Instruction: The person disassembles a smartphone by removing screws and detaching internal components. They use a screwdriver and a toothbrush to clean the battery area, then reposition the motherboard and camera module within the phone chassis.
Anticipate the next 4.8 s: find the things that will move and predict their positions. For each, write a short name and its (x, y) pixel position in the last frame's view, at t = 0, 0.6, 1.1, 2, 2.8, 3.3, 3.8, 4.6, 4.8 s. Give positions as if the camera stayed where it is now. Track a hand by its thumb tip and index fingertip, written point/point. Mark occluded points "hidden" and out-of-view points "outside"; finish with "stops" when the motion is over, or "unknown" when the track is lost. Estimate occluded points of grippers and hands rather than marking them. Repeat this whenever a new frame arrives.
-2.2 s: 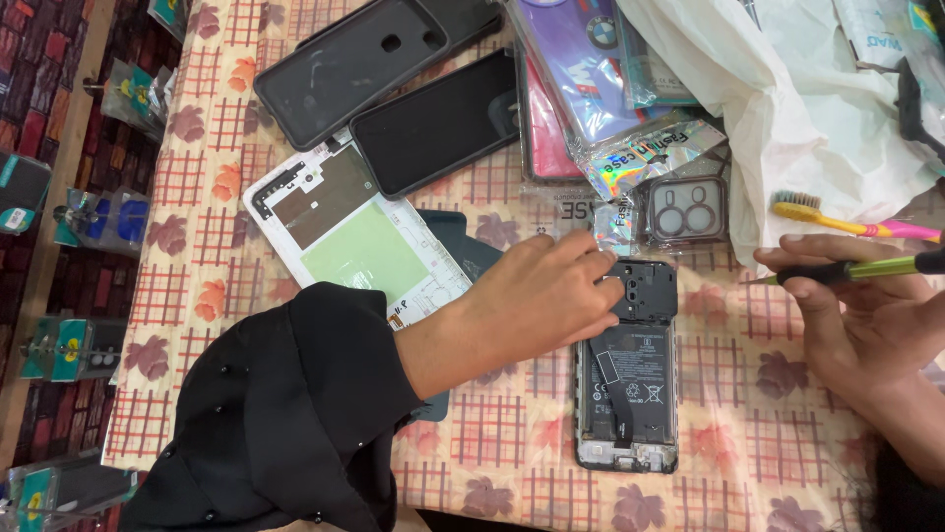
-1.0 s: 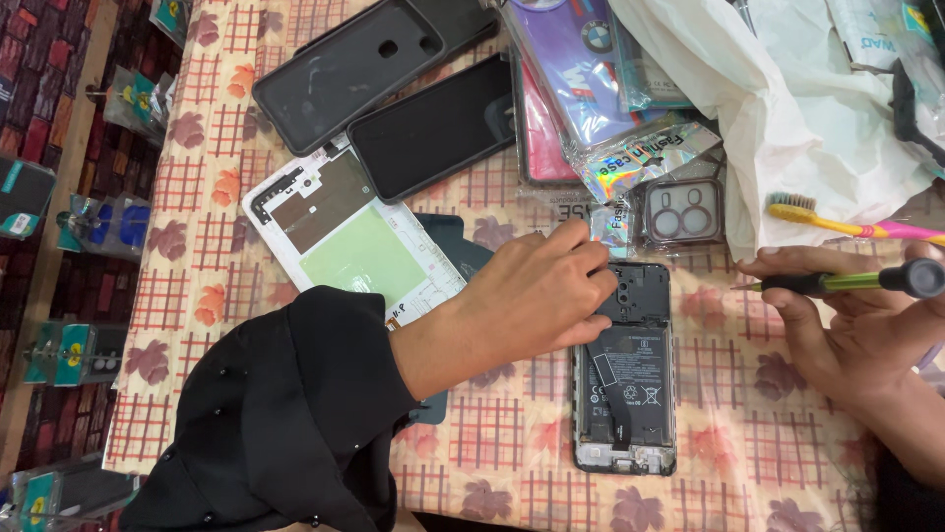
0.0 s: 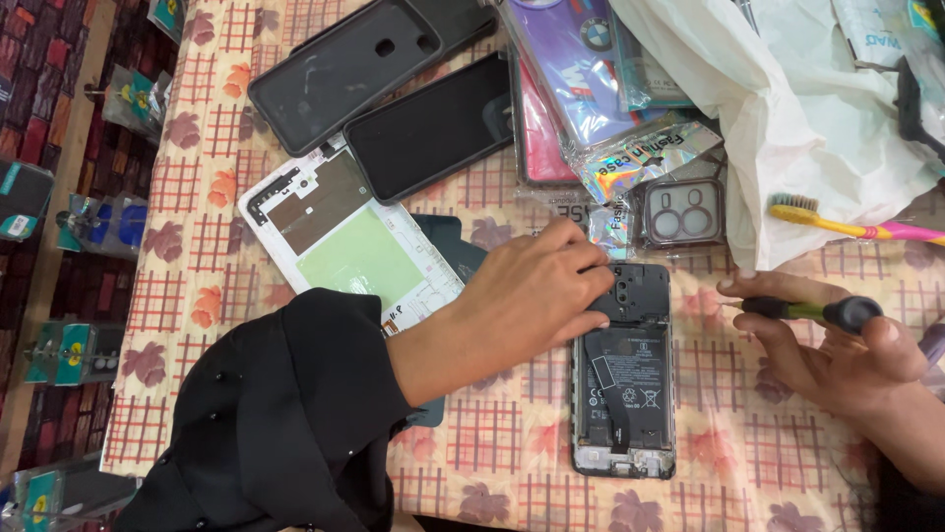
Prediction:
green and black screwdriver: (802, 310) (794, 315) (816, 340) (805, 276) (881, 274) (896, 317) (810, 390) (686, 496) (719, 510)
black motherboard cover plate: (629, 294) (631, 295) (590, 225) (623, 272) (617, 313) (600, 331) (599, 330) (594, 284) (578, 225)
opened smartphone with exposed battery: (622, 371) (622, 371) (622, 371) (632, 363) (627, 383) (624, 403) (622, 406) (615, 412) (616, 424)
left hand: (599, 330)/(596, 288) (602, 333)/(599, 287) (570, 264)/(528, 233) (592, 372)/(626, 243) (578, 398)/(609, 291) (567, 403)/(588, 298) (562, 384)/(585, 295) (575, 309)/(596, 258) (565, 254)/(571, 209)
right hand: (842, 320)/(757, 301) (874, 336)/(755, 301) (752, 328)/(750, 288) (749, 274)/(745, 302) (840, 301)/(786, 246) (846, 329)/(846, 285) (905, 521)/(910, 475) (579, 527)/(666, 493) (584, 524)/(685, 488)

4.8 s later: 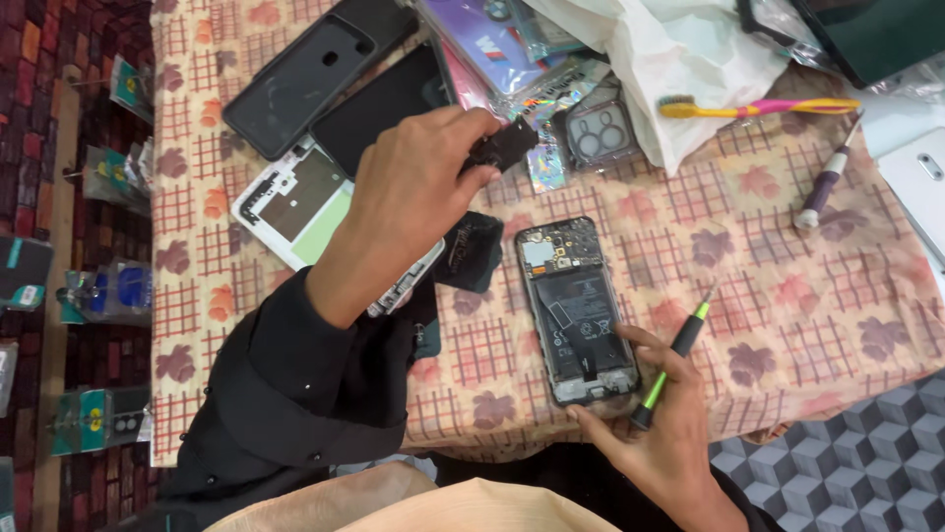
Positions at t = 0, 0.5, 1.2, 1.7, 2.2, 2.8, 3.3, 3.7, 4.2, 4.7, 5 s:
green and black screwdriver: (673, 359) (651, 322) (674, 319) (601, 180) (614, 190) (613, 197) (609, 202) (650, 175) (651, 164) (643, 170) (637, 177)
black motherboard cover plate: (501, 148) (465, 167) (562, 221) (562, 225) (556, 221) (557, 226) (559, 227) (572, 222) (565, 255) (566, 223) (574, 226)
opened smartphone with exposed battery: (576, 312) (569, 275) (567, 293) stops
left hand: (497, 175)/(492, 136) (450, 181)/(443, 154) (557, 220)/(562, 195) (553, 221)/(552, 200) (535, 232)/(541, 201) (533, 239)/(536, 204) (534, 248)/(530, 210) (549, 232)/(549, 189) (563, 255)/(562, 243) (562, 241)/(560, 192) (556, 231)/(575, 192)
right hand: (571, 406)/(643, 350) (559, 382)/(637, 319) (606, 376)/(650, 330) (594, 253)/(590, 198) (594, 245)/(600, 211) (601, 242)/(598, 215) (595, 250)/(593, 216) (615, 231)/(632, 199) (630, 241)/(640, 199) (614, 229)/(629, 201) (608, 223)/(621, 203)

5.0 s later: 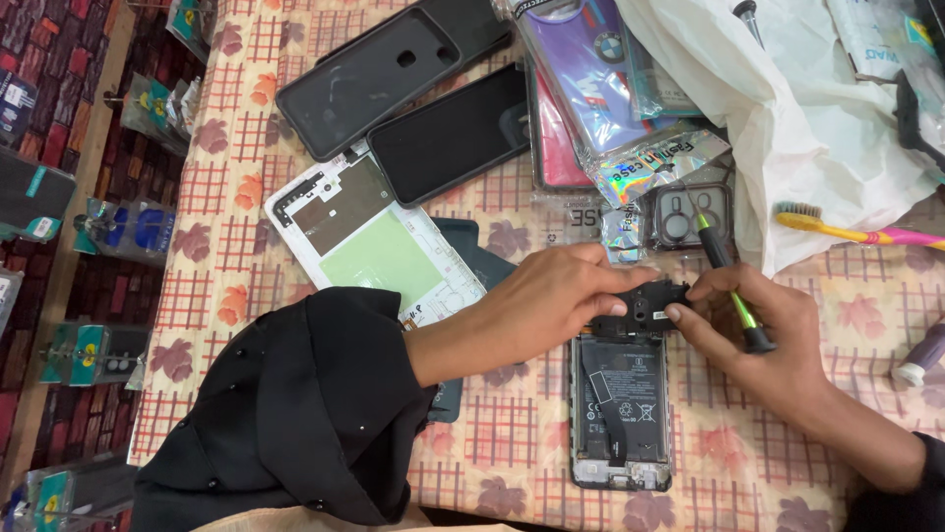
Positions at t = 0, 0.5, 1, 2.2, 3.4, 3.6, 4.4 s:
green and black screwdriver: (725, 272) (707, 268) (699, 280) (730, 285) (742, 317) (758, 317) (751, 317)
black motherboard cover plate: (641, 307) (620, 307) (616, 306) (608, 308) (615, 305) stops
left hand: (622, 312)/(654, 275) (602, 310)/(626, 279) (599, 304)/(610, 275) (508, 258)/(504, 248) (607, 308)/(620, 252) (607, 307)/(619, 249) (611, 313)/(623, 260)
right hand: (678, 312)/(700, 295) (662, 321)/(679, 296) (658, 327)/(670, 301) (688, 313)/(699, 298) (731, 322)/(741, 307) (750, 321)/(814, 275) (735, 324)/(857, 286)

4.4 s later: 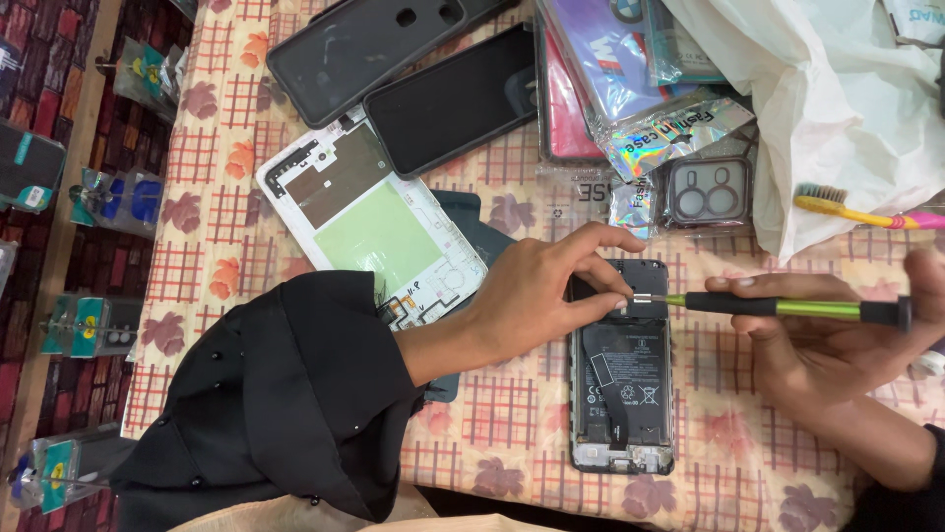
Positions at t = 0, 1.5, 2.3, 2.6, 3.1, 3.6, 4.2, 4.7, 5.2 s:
green and black screwdriver: (771, 306) (749, 311) (779, 328) (831, 340) (647, 311) (653, 301) (755, 274) (698, 276) (691, 278)
black motherboard cover plate: (625, 288) (624, 290) (635, 293) (618, 265) (603, 231) (609, 241) (626, 292) stops
left hand: (619, 301)/(634, 244) (613, 285)/(624, 223) (615, 332)/(637, 262) (614, 276)/(610, 226) (597, 240)/(587, 202) (605, 251)/(597, 216) (616, 308)/(613, 273) (621, 322)/(609, 274) (619, 322)/(603, 274)
right hand: (753, 312)/(893, 275) (731, 335)/(754, 294) (764, 337)/(792, 298) (799, 335)/outside (655, 318)/(638, 295) (678, 300)/(653, 278) (698, 278)/(699, 263) (650, 287)/(658, 254) (650, 288)/(652, 236)

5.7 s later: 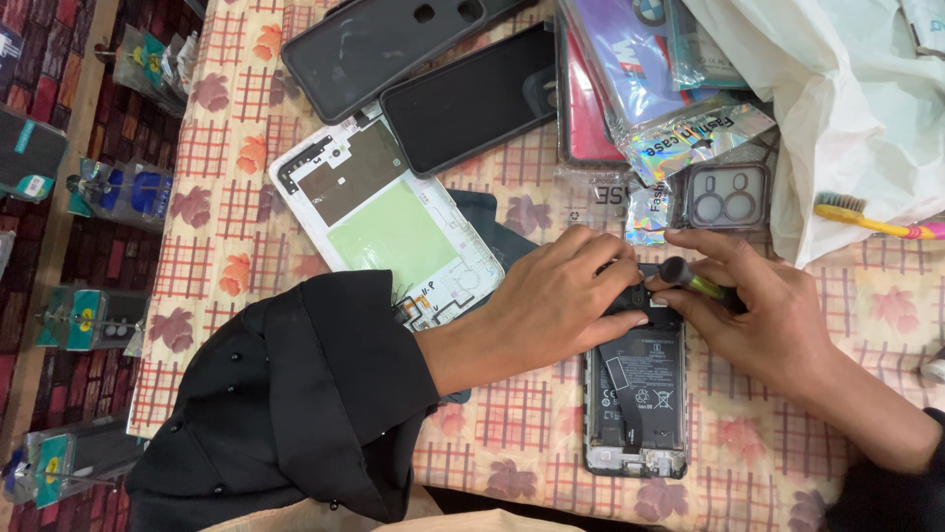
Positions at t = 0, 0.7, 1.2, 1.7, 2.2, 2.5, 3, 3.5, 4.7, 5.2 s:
green and black screwdriver: (703, 285) (756, 258) (801, 268) (804, 274) (802, 276) (801, 278) (803, 278) (798, 281) stops
left hand: (638, 327)/(625, 278) (640, 323)/(645, 296) (638, 324)/(650, 294) (658, 316)/(652, 299) (653, 295)/(651, 283) (655, 300)/(648, 283) (655, 295)/(648, 283) (658, 306)/(648, 290) (656, 305)/(643, 291) (664, 321)/(651, 302)
right hand: (669, 296)/(680, 230) (749, 276)/(873, 207) (748, 282)/(880, 246) (746, 288)/(892, 255) (748, 290)/(889, 255) (748, 290)/(889, 253) (748, 290)/(893, 253) (747, 295)/(886, 262) (741, 294)/(872, 259) (742, 297)/(878, 261)

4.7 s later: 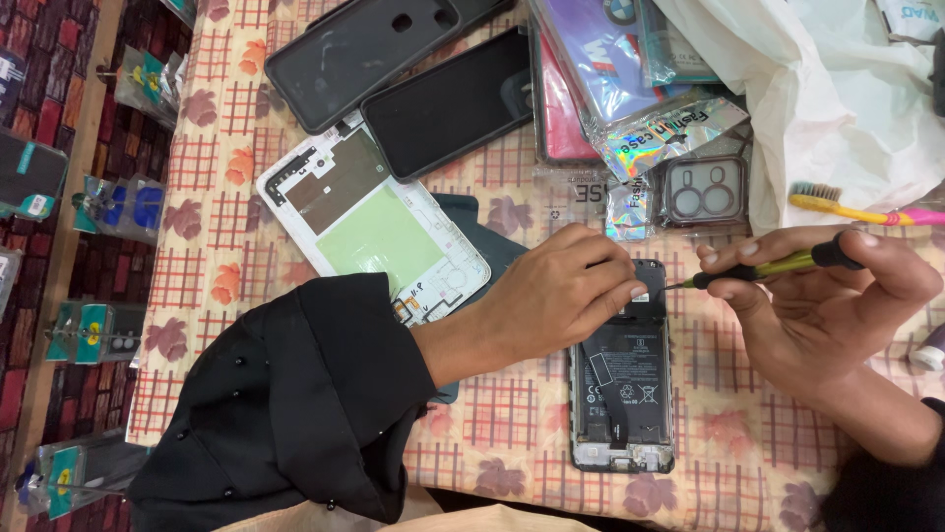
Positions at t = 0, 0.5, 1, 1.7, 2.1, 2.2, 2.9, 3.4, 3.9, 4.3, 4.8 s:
green and black screwdriver: (768, 269) (772, 270) (755, 272) (749, 269) (744, 271) (740, 272) (737, 265) (731, 278) (726, 277) (712, 280) (717, 283)
left hand: (637, 297)/(626, 284) (647, 312)/(633, 295) (637, 281)/(632, 275) (635, 282)/(632, 273) (635, 279)/(629, 272) (635, 279)/(630, 272) (634, 280)/(630, 272) (633, 278)/(628, 272) (629, 280)/(628, 271) (621, 277)/(628, 262) (623, 279)/(626, 260)
right hand: (723, 283)/(845, 244) (725, 286)/(849, 245) (710, 281)/(841, 251) (706, 278)/(840, 245) (698, 282)/(833, 251) (694, 283)/(826, 254) (686, 291)/(807, 249) (699, 304)/(742, 254) (704, 293)/(729, 264) (690, 293)/(741, 263) (673, 303)/(742, 265)

